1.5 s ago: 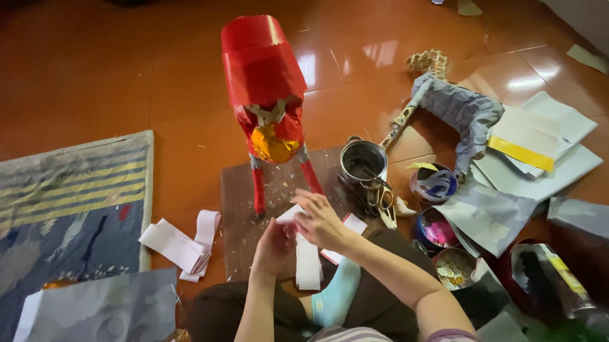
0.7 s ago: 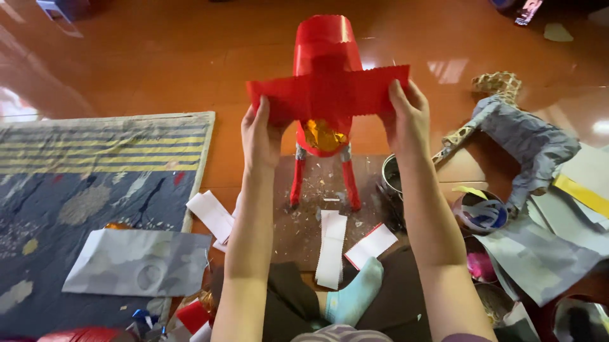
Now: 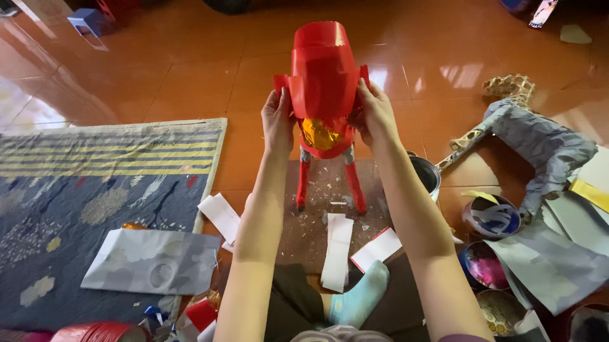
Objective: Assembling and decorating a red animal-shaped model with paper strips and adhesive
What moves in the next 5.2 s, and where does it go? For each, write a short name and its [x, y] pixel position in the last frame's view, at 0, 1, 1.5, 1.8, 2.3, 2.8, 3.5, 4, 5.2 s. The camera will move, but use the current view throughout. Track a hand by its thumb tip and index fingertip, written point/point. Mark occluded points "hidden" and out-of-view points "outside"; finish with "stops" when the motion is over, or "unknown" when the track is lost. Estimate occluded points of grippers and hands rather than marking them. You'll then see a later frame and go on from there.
red paper horse model: [323, 109] [339, 106] [327, 112] [328, 116] [318, 127] [317, 129] [326, 108] stops
red paper strip with white back: [322, 97] [339, 96] [333, 95] [338, 97] [335, 103] hidden hidden hidden hidden
red paper strip with white back: [337, 252] [337, 252] [337, 252] [337, 252] [337, 252] [337, 252] [337, 252] [329, 242] [327, 240]
thin glue brush: hidden hidden hidden hidden hidden hidden [421, 185] [423, 186] [326, 220]
left hand: [286, 89]/[292, 91] [305, 85]/[308, 80] [311, 95]/[319, 92] [298, 110]/[300, 101] [299, 77]/[321, 71] [288, 127]/[290, 109] [339, 266]/[323, 255] [327, 257]/[320, 255] [327, 258]/[326, 257]
right hand: [360, 81]/[355, 82] [358, 96]/[357, 92] [355, 106]/[347, 95] [359, 120]/[355, 108] unknown

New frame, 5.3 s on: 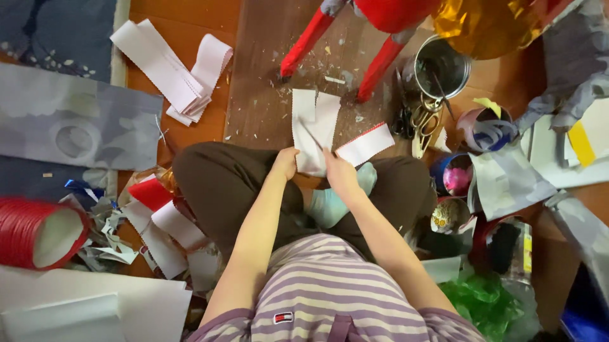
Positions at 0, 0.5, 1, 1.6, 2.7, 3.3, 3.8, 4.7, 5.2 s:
red paper horse model: [404, 19] [404, 19] [404, 19] [404, 19] [404, 19] [404, 19] [404, 19] outside outside
red paper strip with white back: [305, 130] [303, 129] [298, 127] [300, 132] [318, 133] [331, 94] [360, 105] outside outside
thin glue brush: [311, 136] [320, 181] [323, 181] [307, 113] [434, 99] hidden hidden hidden hidden
left hand: [303, 146]/[300, 144] [295, 142]/[296, 141] [291, 141]/[285, 140] [298, 148]/[293, 145] [310, 128]/[316, 130] [336, 115]/[336, 105] [351, 127]/[375, 86] outside outside
right hand: [332, 162]/[326, 147] [340, 204]/[335, 194] [344, 212]/[337, 198] [320, 140]/[311, 125] [435, 117]/[435, 108] [382, 115]/[383, 113] [436, 135]/[434, 131] outside outside

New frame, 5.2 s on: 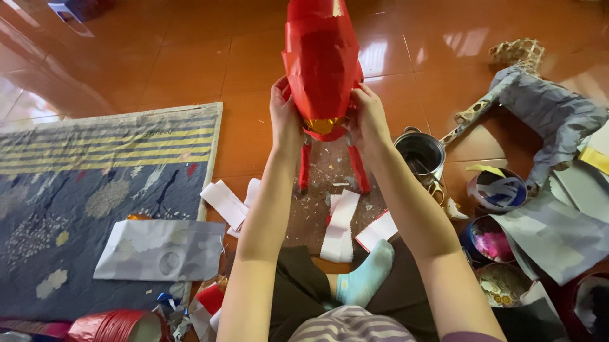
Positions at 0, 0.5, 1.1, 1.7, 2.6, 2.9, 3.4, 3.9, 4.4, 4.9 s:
left hand: [302, 83]/[292, 76] [300, 86]/[299, 83] [288, 95]/[292, 91] [314, 91]/[312, 77] [322, 86]/[314, 88] [319, 87]/[315, 88] [313, 89]/[314, 84] [277, 69]/[308, 72] [276, 76]/[286, 66] [310, 98]/[284, 67]
right hand: [347, 93]/[345, 85] [343, 89]/[340, 85] [360, 93]/[357, 77] [373, 65]/[344, 61] [318, 134]/[309, 137] [317, 135]/[309, 134] [344, 102]/[345, 81] [323, 114]/[335, 87] [324, 113]/[345, 83] [322, 121]/[350, 85]

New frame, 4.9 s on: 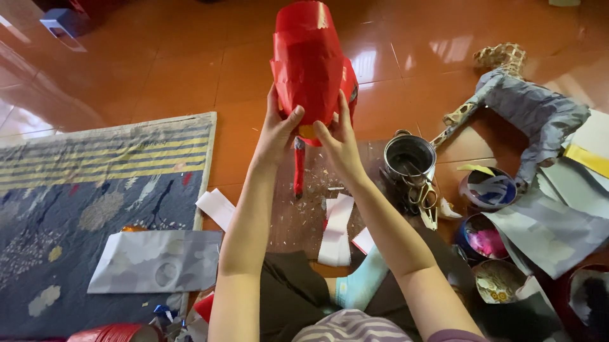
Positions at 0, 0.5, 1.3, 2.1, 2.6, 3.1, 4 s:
red paper horse model: [312, 85] [311, 88] [314, 91] [316, 97] [314, 105] [299, 86] [319, 153]
left hand: [302, 102]/[277, 74] [303, 105]/[280, 78] [299, 106]/[286, 85] [283, 125]/[299, 125] [355, 139]/[341, 132] [314, 96]/[313, 103] [213, 149]/[223, 146]
right hand: [314, 124]/[340, 89] [323, 124]/[330, 101] [324, 136]/[322, 114] [359, 192]/[354, 177] [406, 218]/[395, 209] [405, 215]/[395, 207] [339, 218]/[338, 217]

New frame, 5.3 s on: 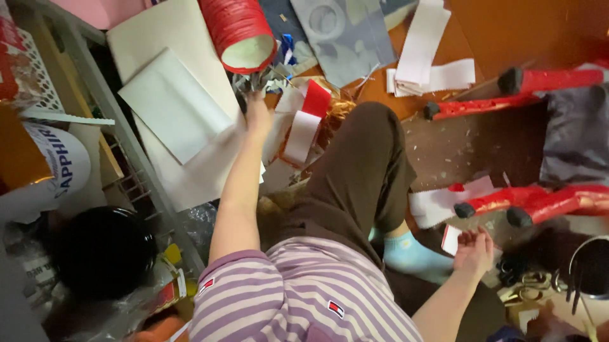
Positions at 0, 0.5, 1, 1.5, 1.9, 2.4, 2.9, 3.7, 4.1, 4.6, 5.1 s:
bunch of grey and white paper scraps: [262, 84] [274, 71] [279, 74] [270, 54] [363, 110] [391, 180] [396, 176] [415, 180] [420, 184] [387, 163] [395, 162]
blue foil scrap: [286, 48] [286, 48] [286, 48] [308, 84] [334, 131] [357, 144] [348, 159] [339, 150] [323, 147] [307, 109] [247, 67]
left hand: [270, 105]/[261, 88] [287, 79]/[248, 73] [275, 82]/[268, 79] [269, 65]/[265, 55] [343, 119]/[349, 102] [401, 187]/[422, 169] [362, 134]/[364, 123] [335, 160]/[338, 154] [327, 128]/[330, 129] [300, 82]/[301, 83] [246, 59]/[247, 45]
right hand: [483, 232]/[482, 227] [485, 231]/[484, 227] [480, 229]/[479, 225] [472, 223]/[472, 217] [420, 195]/[422, 178] [386, 189]/[434, 146] [411, 177]/[425, 166] [434, 177]/[442, 178] [433, 179]/[445, 176] [370, 176]/[393, 159] [382, 175]/[391, 164]

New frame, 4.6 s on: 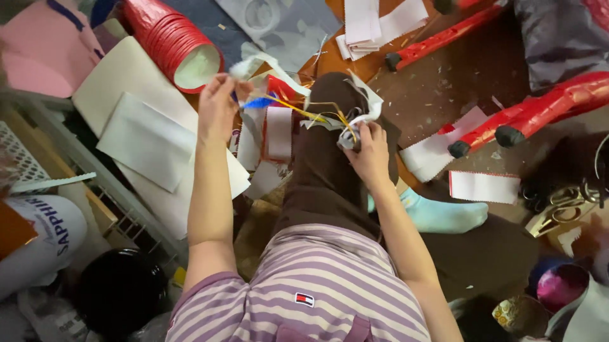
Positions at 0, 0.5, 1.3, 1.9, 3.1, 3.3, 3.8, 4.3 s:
bunch of grey and white paper scraps: [356, 128] [363, 125] [406, 152] [399, 162] [428, 151] [398, 145] [421, 148] [440, 147]
blue foil scrap: [255, 103] [190, 84] [210, 101] stops
left hand: [235, 80]/[237, 80] [184, 77]/[181, 64] [254, 129]/[250, 132] [311, 115]/[307, 115] [170, 7]/[172, 10] [321, 89]/[317, 100] [406, 148]/[418, 144] [444, 156]/[436, 121]
right hand: [344, 147]/[359, 123] [356, 142]/[360, 129] [396, 151]/[403, 137] [392, 162]/[399, 134] [434, 162]/[437, 147] [401, 168]/[401, 154] [427, 147]/[425, 142] [427, 142]/[461, 130]

